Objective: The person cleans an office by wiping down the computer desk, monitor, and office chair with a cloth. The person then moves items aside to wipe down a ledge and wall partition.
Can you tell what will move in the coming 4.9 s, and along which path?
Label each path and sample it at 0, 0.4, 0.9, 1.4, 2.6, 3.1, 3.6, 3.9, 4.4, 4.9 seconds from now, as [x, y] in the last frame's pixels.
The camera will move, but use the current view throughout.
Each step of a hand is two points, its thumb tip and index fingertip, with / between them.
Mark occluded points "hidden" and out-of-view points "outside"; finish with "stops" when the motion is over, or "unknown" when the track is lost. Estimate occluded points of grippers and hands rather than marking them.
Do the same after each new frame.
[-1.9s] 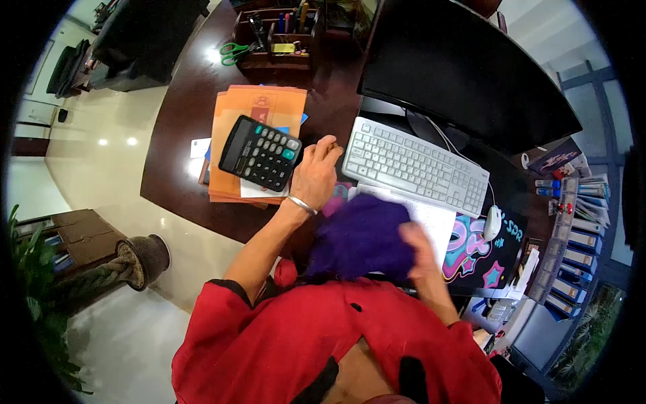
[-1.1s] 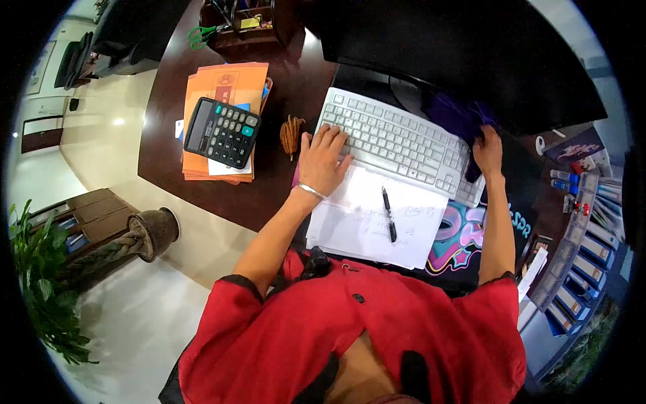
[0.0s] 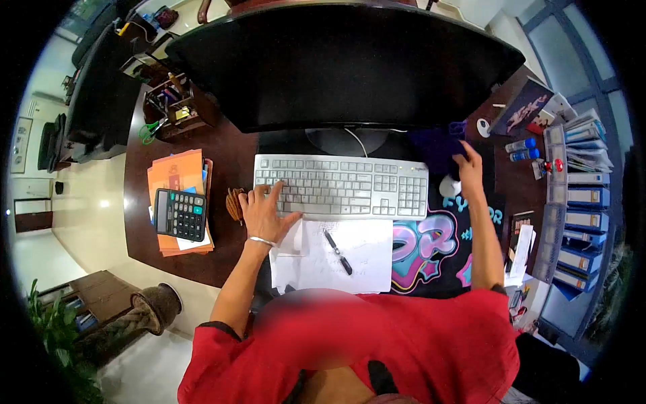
purple cloth: [438, 148] [404, 68] [230, 42] [502, 85] [470, 135] [480, 171] [463, 176] [522, 158] [472, 166] [491, 163]
white computer mouse: [449, 187] [449, 187] [449, 187] [449, 187] [447, 217] [443, 215] [442, 219] [440, 217] stops
blue staple remover: hidden hidden hidden hidden hidden hidden hidden [462, 180] [454, 165] [452, 174]
left hand: [294, 215]/[278, 183] [159, 87]/[173, 72] [174, 70]/[190, 59] [189, 102]/[184, 99] [441, 231]/[457, 203] [438, 232]/[451, 204] [439, 235]/[451, 206] [448, 224]/[460, 196] [456, 170]/[461, 156] [452, 184]/[459, 164]
right hand: [452, 156]/[453, 142] outside [260, 27]/[235, 17] [497, 100]/[509, 91] [469, 148]/[477, 133] [491, 166]/[491, 157] [471, 165]/[470, 159] [545, 160]/[533, 145] [480, 182]/[482, 168] [497, 184]/[501, 164]

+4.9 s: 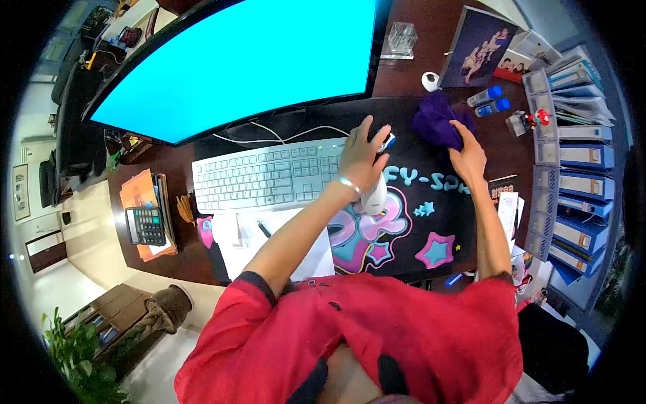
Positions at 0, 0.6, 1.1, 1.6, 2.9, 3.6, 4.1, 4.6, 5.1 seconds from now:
purple cloth: [440, 121] [399, 248] [358, 271] [367, 274] [528, 279] [527, 195] [511, 174] [505, 132] [526, 145]
black book with white papers: [507, 214] [507, 214] [507, 214] [507, 214] [497, 219] [488, 233] [454, 234] [446, 227] [449, 226]
left hand: [384, 155]/[388, 130] [365, 261]/[371, 240] [320, 280]/[323, 257] [318, 277]/[322, 260] [503, 231]/[518, 233] [502, 247]/[503, 244] [458, 234]/[463, 234] [455, 225]/[465, 223] [459, 220]/[466, 222]
right hand: [452, 147]/[455, 122] [375, 276]/[377, 249] [343, 301]/[336, 278] [342, 294]/[350, 282] [532, 296]/[534, 282] [519, 197]/[529, 184] [504, 166]/[511, 158] [504, 148]/[510, 133] [538, 133]/[532, 130]

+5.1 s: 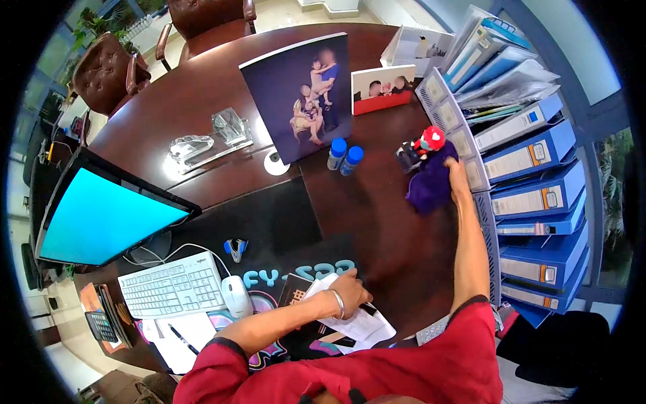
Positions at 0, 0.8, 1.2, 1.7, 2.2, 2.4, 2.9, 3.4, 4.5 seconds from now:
purple cloth: [432, 182] [433, 199] [429, 194] [365, 212] [405, 325] [396, 305] [331, 213] [395, 242] [430, 335]
black book with white papers: [338, 313] [340, 313] [343, 314] [346, 319] [337, 337] [338, 328] [338, 316] [336, 320] [399, 270]
red-capped figurine on clear base: [420, 148] [410, 161] stops
left hand: [348, 306]/[362, 303] [350, 308]/[365, 302] [351, 309]/[364, 301] [345, 314]/[365, 298] [338, 332]/[354, 323] [333, 327]/[353, 312] [329, 318]/[351, 297] [333, 317]/[350, 298] [438, 305]/[460, 298]
right hand: [445, 159]/[437, 157] [440, 183]/[448, 175] [429, 174]/[432, 149] [374, 225]/[366, 201] [417, 332]/[413, 321] [396, 298]/[392, 285] [346, 232]/[344, 212] [413, 256]/[411, 236] [440, 335]/[440, 323]

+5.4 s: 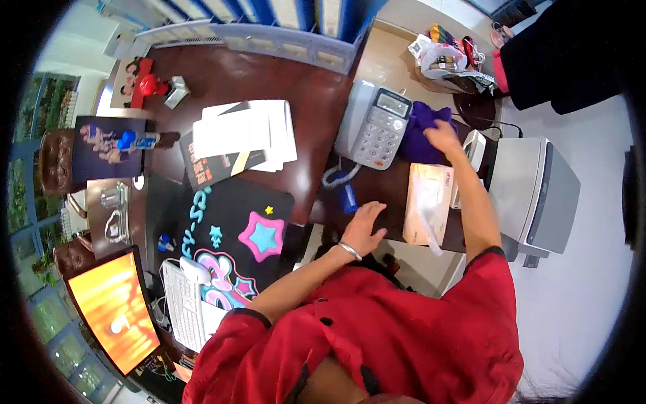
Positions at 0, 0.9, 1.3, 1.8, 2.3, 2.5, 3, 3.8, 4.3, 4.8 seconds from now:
purple cloth: [424, 133] [359, 202] [366, 186] [417, 280] [421, 241] [448, 189] [422, 222] [460, 217] [474, 176] [461, 244]
peach tissue pack: [427, 205] [427, 205] [427, 205] [427, 205] [388, 213] [369, 232] [394, 206] [397, 191] stops
white note holder box: [468, 193] [468, 193] [468, 193] [468, 193] [468, 193] [468, 193] [468, 193] [458, 191] [444, 207] [444, 207]
white stapler: [472, 151] [472, 151] [472, 151] [472, 151] [472, 151] [472, 151] [472, 151] [472, 151] [470, 146] [484, 161]
small blue box: [347, 198] [351, 178] [353, 168] [342, 189] stops
left hand: [384, 234]/[385, 206] [335, 201]/[339, 194] [352, 198]/[349, 195] [406, 232]/[390, 205] [383, 240]/[375, 221] [366, 256]/[358, 232] [384, 233]/[377, 211] [457, 209]/[482, 174] [477, 162]/[470, 138] [494, 193]/[499, 168]
right hand: [427, 131]/[432, 127] [343, 245]/[346, 222] [345, 226]/[354, 201] [424, 288]/[431, 275] [403, 250]/[409, 234] [439, 192]/[454, 175] [418, 248]/[432, 222] [457, 226]/[469, 209] [459, 194]/[475, 180] [448, 267]/[468, 253]

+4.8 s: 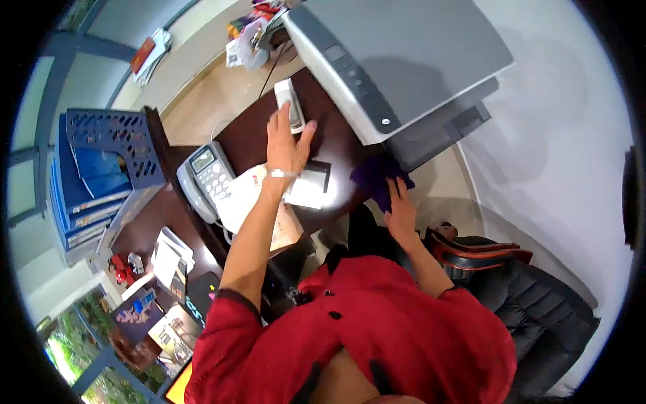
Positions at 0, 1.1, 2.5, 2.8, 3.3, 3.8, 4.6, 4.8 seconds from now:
purple cloth: [380, 178] [537, 98] [296, 304] [278, 280] hidden hidden [349, 349] [346, 399]
black leather office chair: [525, 308] [525, 308] [525, 308] [525, 308] [525, 308] [525, 308] [525, 308] [433, 401]
left hand: [312, 126]/[288, 103] [362, 101]/[329, 73] [315, 308]/[314, 304] [304, 317]/[300, 315] [319, 309]/[321, 307] [301, 296]/[303, 292] [400, 341]/[399, 348] [397, 358]/[396, 365]
right hand: [389, 209]/[393, 179] [544, 107]/[534, 97] [280, 287]/[281, 278] [285, 287]/[273, 280] [293, 281]/[286, 276] [306, 273]/[304, 271] [340, 349]/[340, 350] [341, 398]/[336, 401]

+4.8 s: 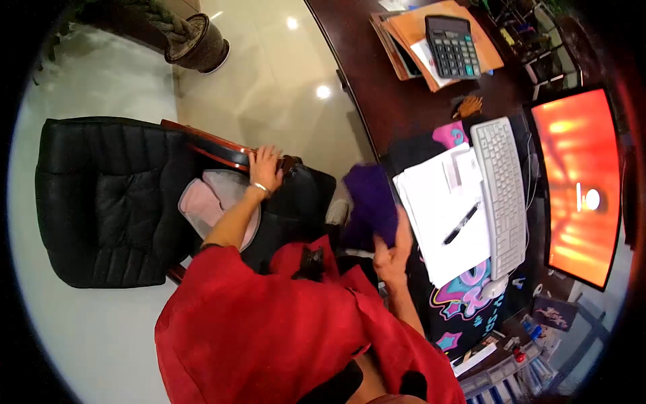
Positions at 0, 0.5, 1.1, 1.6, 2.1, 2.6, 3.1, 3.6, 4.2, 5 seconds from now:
purple cloth: [369, 205] [373, 107] [316, 199] [357, 281] [369, 246] [380, 236] [395, 312] [397, 301] [389, 292] [386, 320]
dark wooden desk drawer: hidden hidden [394, 226] [390, 267] [380, 287] [380, 285] [401, 295] [383, 288] [385, 290] [388, 278]
left hand: [279, 170]/[279, 149] [258, 167]/[260, 149] [377, 205]/[387, 187] [364, 218]/[370, 210] [343, 210]/[352, 217] [357, 210]/[356, 214] [389, 268]/[404, 264] [373, 293]/[388, 281] [383, 277]/[403, 278] [357, 212]/[360, 204]
right hand: [378, 232]/[394, 204] [364, 145]/[358, 118] [325, 226]/[326, 198] [356, 312]/[364, 294] [368, 276]/[375, 257] [362, 251]/[379, 236] [386, 333]/[403, 325] [392, 306]/[392, 304] [366, 291]/[375, 291] [375, 315]/[369, 325]

